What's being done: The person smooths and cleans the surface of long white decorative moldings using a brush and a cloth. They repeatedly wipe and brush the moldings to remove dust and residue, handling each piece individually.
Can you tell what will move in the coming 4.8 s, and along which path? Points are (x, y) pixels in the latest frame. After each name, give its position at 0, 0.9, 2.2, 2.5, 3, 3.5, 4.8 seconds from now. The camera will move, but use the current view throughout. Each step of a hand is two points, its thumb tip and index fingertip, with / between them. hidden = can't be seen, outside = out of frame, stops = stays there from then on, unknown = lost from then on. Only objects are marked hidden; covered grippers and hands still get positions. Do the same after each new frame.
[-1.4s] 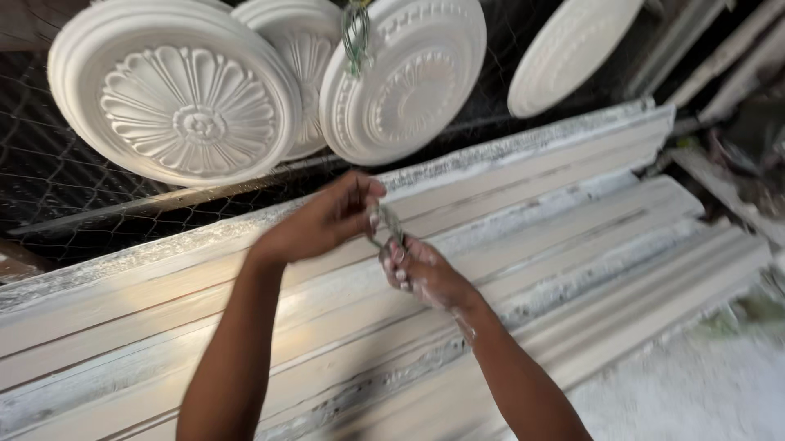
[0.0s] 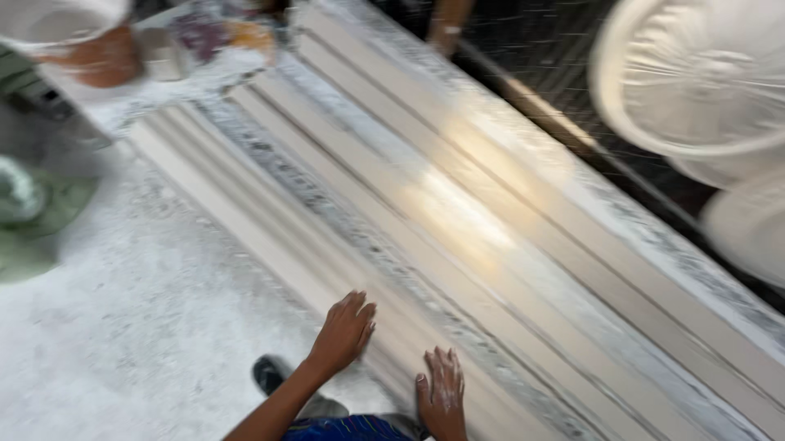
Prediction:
white plaster-coated mixing basin: (71, 31) outside outside (243, 29) (251, 42) stops
small rectangular plaster-coated scraper: (161, 54) (161, 54) (221, 13) (244, 40) (251, 57) stops
maroon plastic scraper sheet: (199, 33) (199, 33) (199, 33) (199, 33) (255, 12) (229, 2) outside
orange plastic scraper sheet: (249, 37) (249, 37) (249, 37) (249, 37) (249, 37) (249, 37) (277, 76)
left hand: (374, 319)/(373, 299) (111, 49)/(100, 61) (209, 31)/(199, 24) (232, 52)/(224, 52) (274, 55)/(290, 39) (230, 27)/(237, 16) outside
right hand: (425, 372)/(433, 351) (231, 102)/(261, 78) (252, 123)/(284, 133) (249, 137)/(279, 146) (251, 149)/(282, 158) (272, 134)/(292, 121) (301, 86)/(303, 93)

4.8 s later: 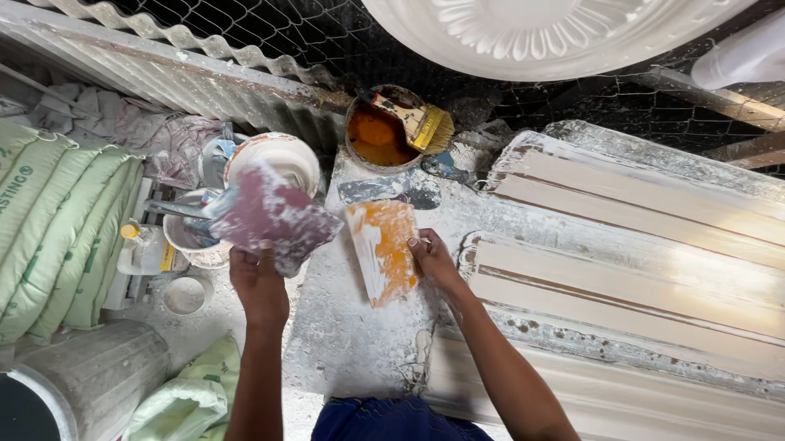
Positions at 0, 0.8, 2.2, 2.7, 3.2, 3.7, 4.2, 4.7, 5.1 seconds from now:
maroon plastic scraper sheet: (275, 218) (324, 238) (363, 198) stops
orange plastic scraper sheet: (385, 250) (351, 257) (399, 212) stops
plaster-stained utility knife: (423, 197) (410, 231) (375, 323) (280, 311) (290, 319) (373, 396) (393, 381) (407, 379) (403, 378)
left hand: (263, 247)/(254, 235) (317, 255)/(301, 243) (370, 315)/(379, 306) (302, 327)/(285, 316) (277, 310)/(274, 308) (384, 409)/(357, 399) (391, 419)/(386, 397) (394, 412)/(393, 396) (399, 413)/(397, 401)
right hand: (412, 239)/(413, 240) (400, 250)/(395, 231) (387, 380)/(384, 371) (449, 350)/(447, 337) (450, 366)/(443, 358) (444, 378)/(436, 362) (407, 347)/(400, 350) (421, 357)/(416, 353) (417, 358)/(411, 350)

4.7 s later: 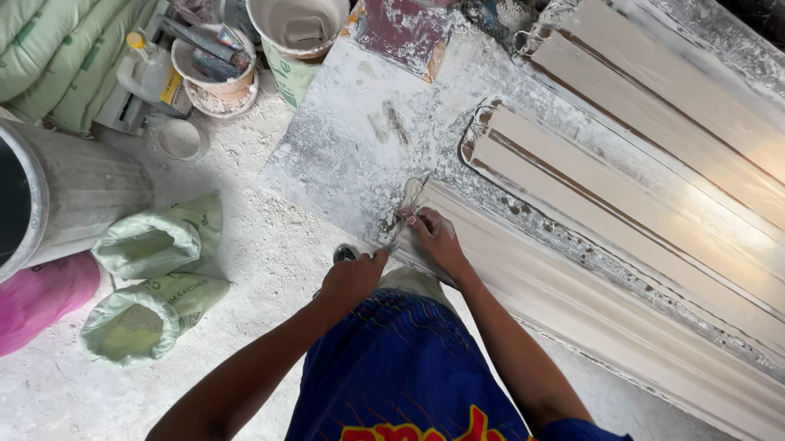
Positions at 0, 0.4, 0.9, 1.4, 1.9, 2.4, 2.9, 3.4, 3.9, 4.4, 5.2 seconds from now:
right hand: (413, 217)/(408, 216) (408, 219)/(404, 211) (418, 222)/(409, 230) (412, 220)/(401, 213) (405, 246)/(407, 218) (403, 248)/(413, 210) (400, 244)/(412, 208) (401, 247)/(413, 212) (399, 243)/(410, 211) (398, 245)/(408, 211) (424, 230)/(417, 236)

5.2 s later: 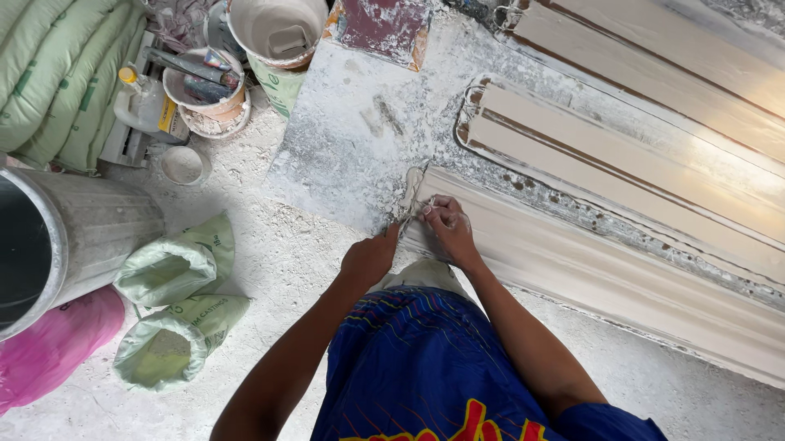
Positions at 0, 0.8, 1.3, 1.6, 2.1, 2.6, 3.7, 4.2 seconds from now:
left hand: (388, 246)/(389, 235) (391, 243)/(393, 232) (399, 236)/(399, 230) (395, 238)/(395, 229) (398, 239)/(398, 231) (396, 237)/(396, 225) (408, 234)/(406, 230) (393, 238)/(391, 223)
right hand: (427, 211)/(421, 219) (428, 209)/(434, 205) (429, 208)/(435, 200) (426, 209)/(433, 201) (427, 210)/(429, 204) (426, 214)/(426, 207) (427, 207)/(429, 199) (427, 209)/(430, 202)

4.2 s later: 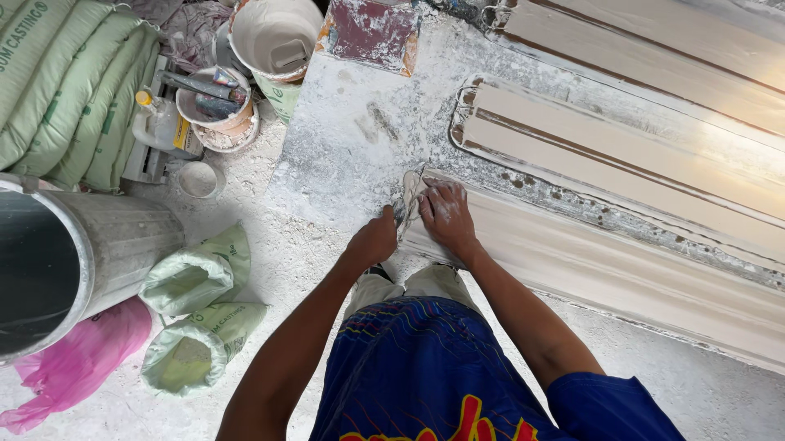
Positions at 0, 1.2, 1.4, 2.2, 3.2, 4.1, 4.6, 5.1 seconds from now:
plaster-stained utility knife: (399, 212) (397, 212) (394, 208) (406, 196) (411, 184) (404, 174) (404, 190) (412, 174)
left hand: (391, 231)/(389, 216) (394, 223)/(387, 214) (389, 231)/(384, 216) (395, 213)/(396, 207) (420, 192)/(414, 184) (415, 192)/(408, 189) (398, 211)/(395, 192) (414, 194)/(408, 187)
right hand: (422, 200)/(426, 193) (419, 202)/(426, 196) (418, 205)/(424, 205) (420, 204)/(427, 210) (431, 199)/(435, 193) stops

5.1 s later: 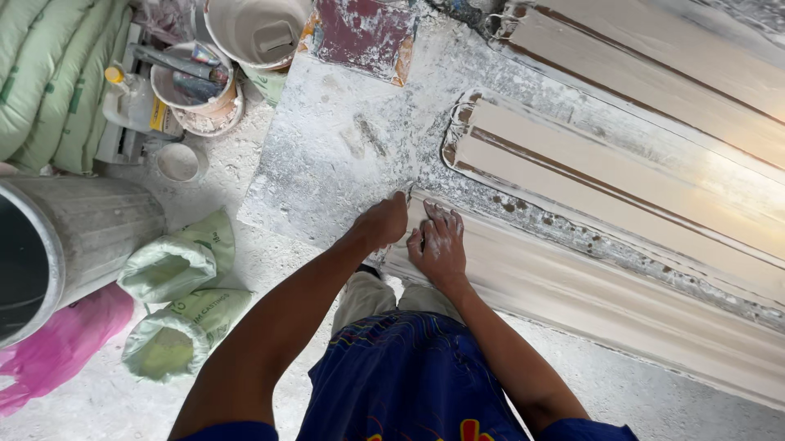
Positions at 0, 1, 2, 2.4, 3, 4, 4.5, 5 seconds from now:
plaster-stained utility knife: (404, 196) (453, 246) (509, 247) (501, 232) (434, 198) (577, 238) (613, 244) (700, 274)
left hand: (405, 218)/(398, 208) (435, 243)/(421, 228) (474, 245)/(468, 235) (492, 257)/(475, 230) (425, 202)/(444, 191) (571, 236)/(575, 235) (609, 238)/(621, 239) (694, 275)/(704, 268)
right hand: (417, 231)/(424, 226) (459, 268)/(453, 234) (506, 254)/(495, 231) (505, 248)/(504, 226) (546, 293)/(580, 278) (561, 288)/(604, 307) (680, 328)/(715, 341) (694, 328)/(719, 338)

